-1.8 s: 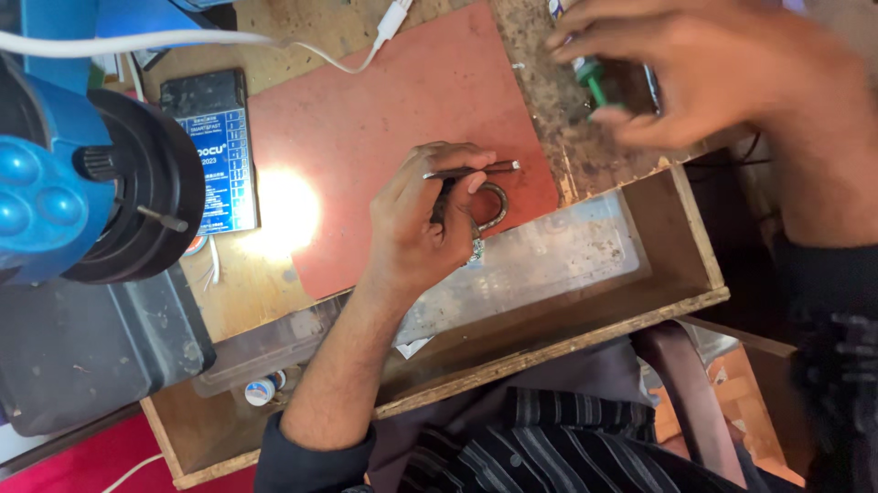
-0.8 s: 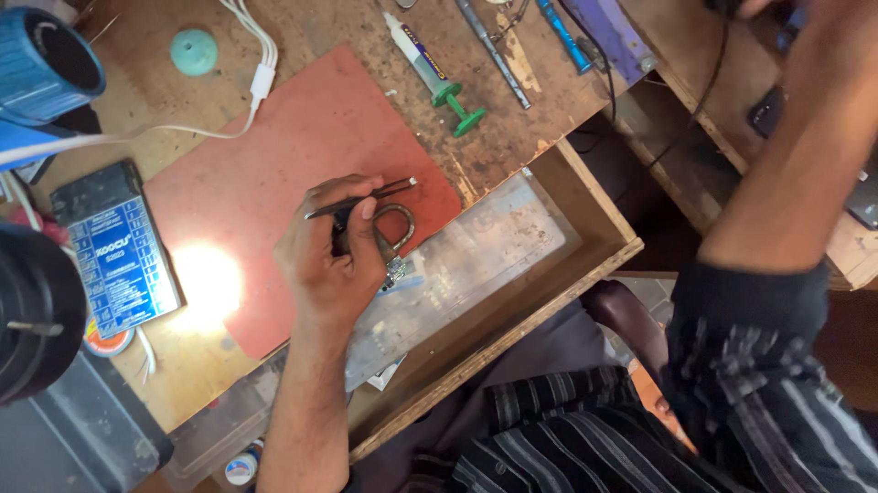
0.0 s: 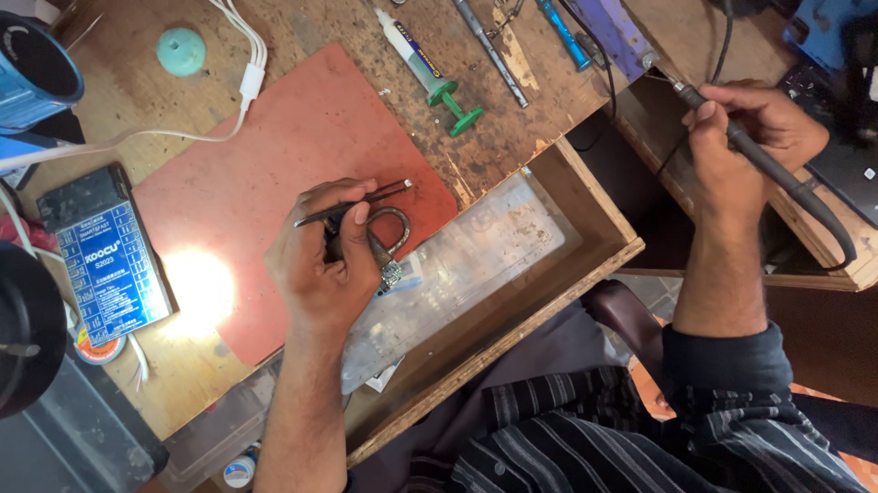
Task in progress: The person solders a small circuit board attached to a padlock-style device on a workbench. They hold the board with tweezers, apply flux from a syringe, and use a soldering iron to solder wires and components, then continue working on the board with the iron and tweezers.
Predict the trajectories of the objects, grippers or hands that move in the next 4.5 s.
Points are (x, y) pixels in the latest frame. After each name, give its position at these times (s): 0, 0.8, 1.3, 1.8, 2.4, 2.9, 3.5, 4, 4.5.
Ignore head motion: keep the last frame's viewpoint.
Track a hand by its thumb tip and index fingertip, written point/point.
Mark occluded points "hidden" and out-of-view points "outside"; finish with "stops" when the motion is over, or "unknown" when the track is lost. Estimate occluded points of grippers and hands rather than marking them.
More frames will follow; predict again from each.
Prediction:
black tweezers: (351, 204) (330, 218) (262, 244) (256, 211) stops
soldering iron: (748, 147) (712, 166) (441, 211) (415, 187) (421, 178) stops
tiny metal connector: (407, 182) (382, 198) (298, 229) (286, 195) (295, 186) stops
left hand: (359, 197)/(353, 194) (337, 212)/(329, 217) (271, 240)/(260, 236) (265, 211)/(253, 204) (272, 203)/(263, 196) stops
right hand: (708, 94)/(714, 91) (666, 114)/(665, 101) (377, 222)/(364, 203) (362, 195)/(355, 182) (370, 190)/(358, 175) (370, 188)/(359, 174) stops

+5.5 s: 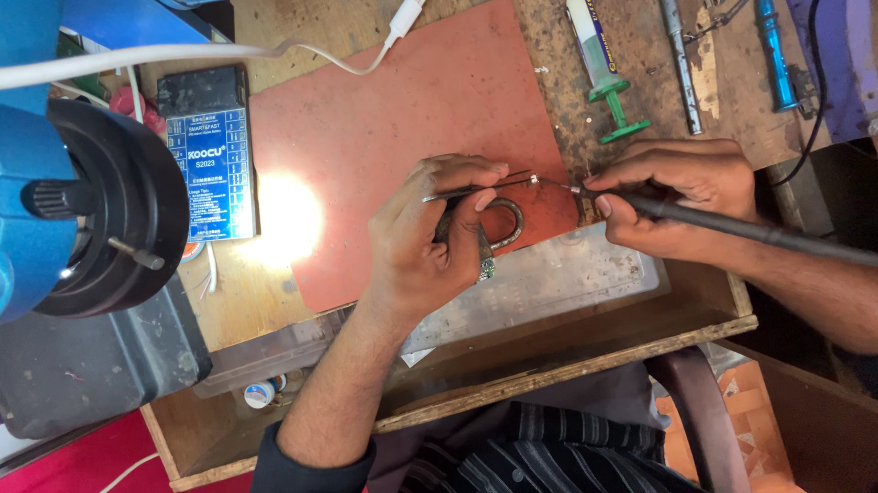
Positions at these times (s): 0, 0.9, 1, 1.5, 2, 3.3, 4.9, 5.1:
black tweezers: (475, 188) (474, 195) (474, 195) (475, 196) (472, 198) (459, 198) stops
soldering iron: (697, 218) (694, 224) (694, 224) (693, 225) (691, 226) (668, 183) (743, 191) (742, 194)
flux syringe with green plunger: (597, 63) (597, 63) (597, 63) (597, 63) (597, 63) (603, 117) (635, 195) (635, 197)
tiny metal connector: (534, 179) (533, 186) (533, 186) (534, 187) (531, 191) (518, 190) stops
left hand: (483, 185)/(485, 175) (482, 192)/(484, 183) (483, 192)/(485, 183) (483, 194)/(485, 185) (481, 195)/(484, 187) (472, 195)/(467, 188) stops
right hand: (600, 198)/(597, 178) (599, 202)/(596, 183) (600, 203)/(595, 184) (602, 205)/(597, 186) (598, 206)/(596, 187) (639, 162)/(623, 130) (671, 209)/(698, 175) (670, 212)/(696, 180)

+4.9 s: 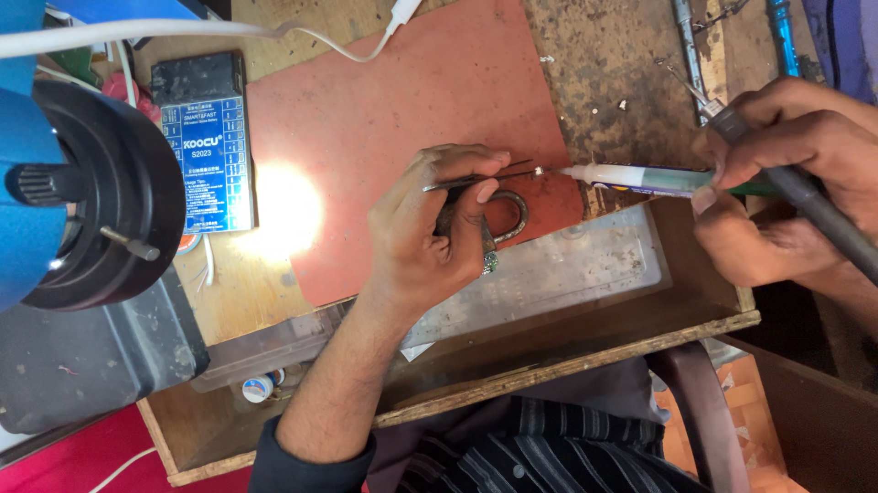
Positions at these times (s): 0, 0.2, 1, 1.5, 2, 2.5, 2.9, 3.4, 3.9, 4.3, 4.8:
soldering iron: (779, 174) (778, 177) (779, 176) (779, 174) (744, 146) (699, 198) (682, 203) stops
flux syringe with green plunger: (658, 179) (659, 181) (661, 180) (659, 181) (621, 52) (602, 65) stops
right hand: (697, 194)/(729, 156) (696, 197)/(728, 162) (696, 195)/(731, 162) (704, 194)/(738, 160) (688, 137)/(686, 101) (620, 180)/(614, 165) (608, 186)/(601, 168) stops

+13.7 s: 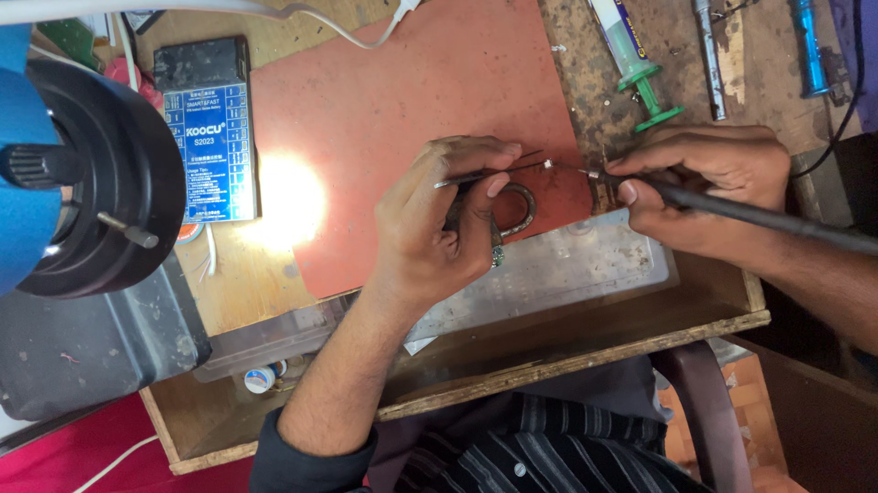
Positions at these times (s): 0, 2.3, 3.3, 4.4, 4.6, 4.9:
black tweezers: (487, 171) (333, 196) (293, 169) (317, 178) stops
tiny metal connector: (547, 164) (520, 193) stops
left hand: (497, 170)/(497, 157) (317, 371)/(347, 349) (236, 288)/(225, 251) (283, 356)/(286, 359) (280, 350)/(281, 348) (289, 349)/(290, 348)

